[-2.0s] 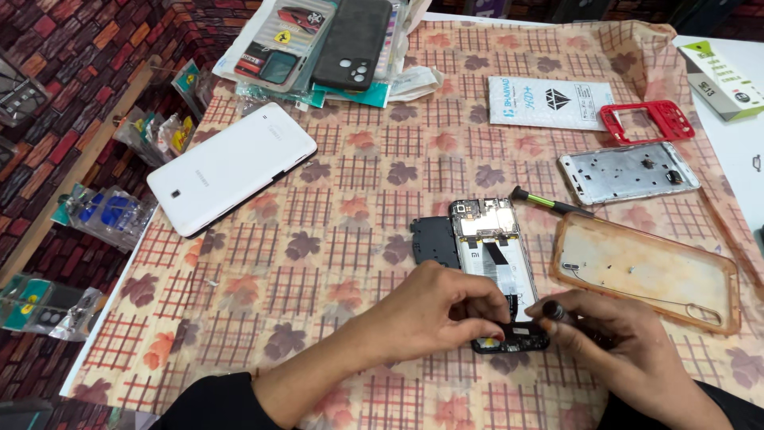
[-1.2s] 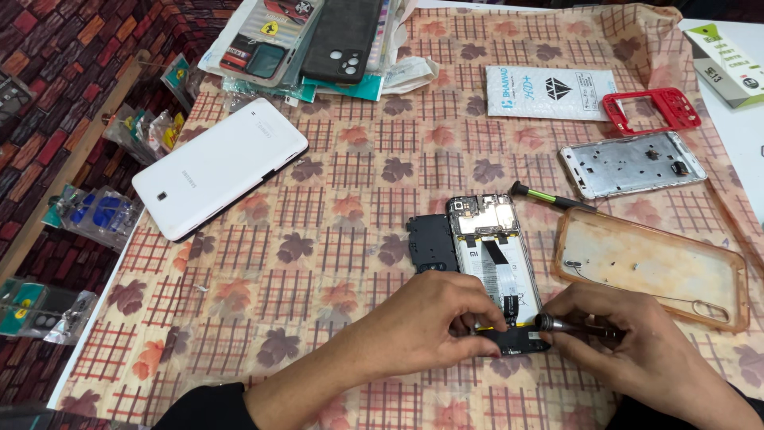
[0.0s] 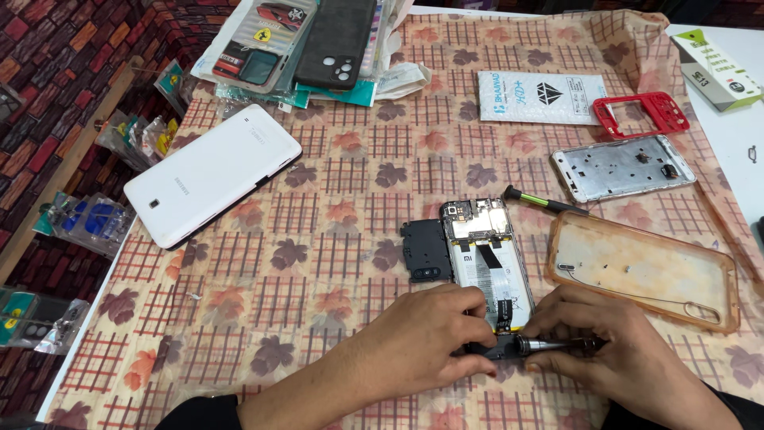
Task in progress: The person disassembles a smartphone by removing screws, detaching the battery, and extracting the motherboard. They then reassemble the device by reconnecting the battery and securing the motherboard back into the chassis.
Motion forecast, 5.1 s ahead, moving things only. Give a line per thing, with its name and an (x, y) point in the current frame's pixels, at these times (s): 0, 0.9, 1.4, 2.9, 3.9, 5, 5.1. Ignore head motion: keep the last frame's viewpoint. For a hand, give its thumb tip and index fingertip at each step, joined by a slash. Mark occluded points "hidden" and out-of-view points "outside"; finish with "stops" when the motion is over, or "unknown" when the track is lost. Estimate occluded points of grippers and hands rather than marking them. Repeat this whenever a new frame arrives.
silver precision screwdriver with black cap: (552, 345) (542, 388) (596, 356) (582, 306) (611, 342) (625, 366) (623, 369)
small black phone speaker cover: (503, 346) (530, 349) (515, 351) (531, 346) stops
left hand: (487, 379)/(482, 348) (494, 384)/(487, 374) (491, 369)/(481, 361) (416, 306)/(409, 300) (524, 381)/(533, 344) (524, 396)/(525, 363) (523, 396)/(526, 363)
right hand: (532, 370)/(532, 338) (551, 398)/(548, 376) (556, 346)/(599, 353) (592, 329)/(569, 303) (613, 341)/(684, 311) (627, 366)/(694, 340) (622, 368)/(681, 344)

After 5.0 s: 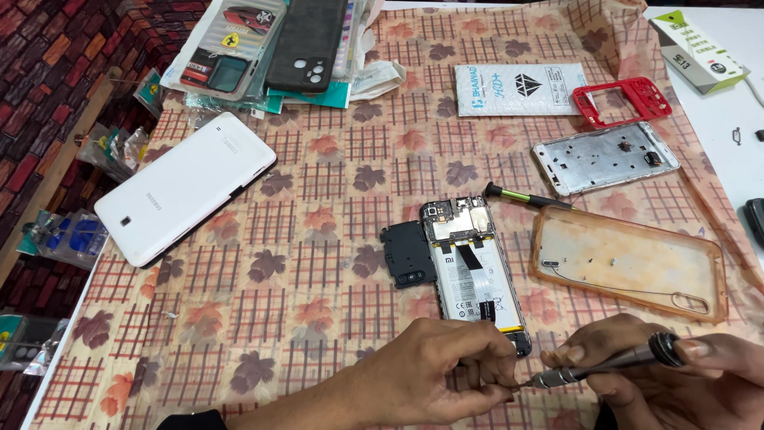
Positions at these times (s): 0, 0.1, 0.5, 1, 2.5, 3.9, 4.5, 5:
silver precision screwdriver with black cap: (603, 364) (602, 367) (597, 374) (569, 338) (538, 333) (680, 240) (608, 215) (582, 220)
left hand: (503, 400)/(503, 365) (502, 400)/(504, 365) (499, 384)/(500, 359) (480, 350)/(497, 333) (475, 365)/(456, 347) (468, 374)/(462, 357) (466, 372)/(459, 360) (473, 375)/(460, 361)
right hand: (606, 363)/(669, 336) (602, 365)/(657, 339) (589, 375)/(593, 352) (568, 350)/(635, 328) (536, 363)/(588, 324) (629, 264)/(709, 195) (611, 264)/(591, 242) (573, 271)/(574, 255)

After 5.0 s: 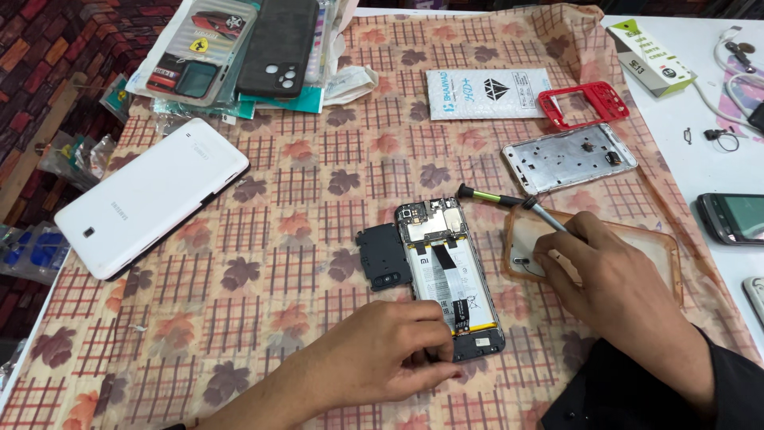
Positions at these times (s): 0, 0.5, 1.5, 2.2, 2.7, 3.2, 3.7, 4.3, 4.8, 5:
silver precision screwdriver with black cap: (549, 219) (494, 350) (538, 336) (573, 346) (572, 343) (568, 337) (523, 335) (475, 359) (463, 369) (462, 374)
left hand: (449, 372)/(436, 359) (466, 379)/(468, 372) (465, 379)/(467, 367) (465, 377)/(465, 366) (464, 378)/(462, 370) (462, 380)/(463, 371) (445, 366)/(451, 354) (395, 373)/(434, 359) (394, 369)/(428, 369) (393, 367)/(430, 368)
right hand: (542, 267)/(543, 252) (511, 393)/(489, 367) (520, 359)/(581, 299) (542, 355)/(617, 308) (542, 349)/(603, 306) (542, 345)/(627, 296) (510, 364)/(580, 318) (466, 375)/(509, 347) (456, 377)/(498, 354) (453, 381)/(490, 365)

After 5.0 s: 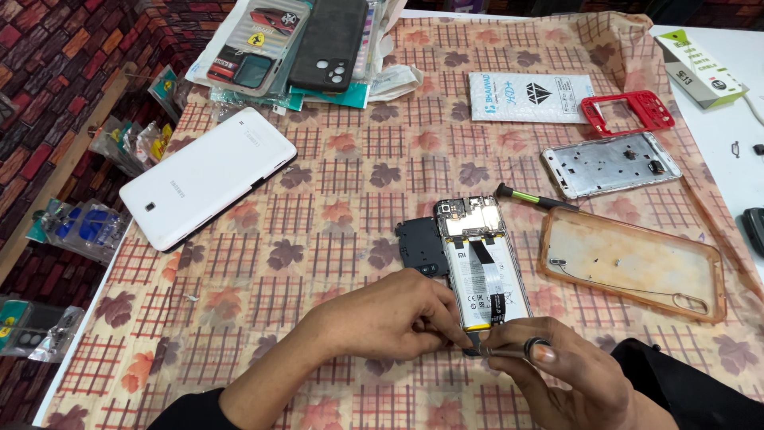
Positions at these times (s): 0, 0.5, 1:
silver precision screwdriver with black cap: (506, 351) (503, 333) (491, 327)
left hand: (434, 345)/(470, 349) (444, 336)/(468, 329) (441, 338)/(456, 329)
right hand: (494, 361)/(540, 340) (494, 357)/(527, 314) (491, 352)/(515, 314)

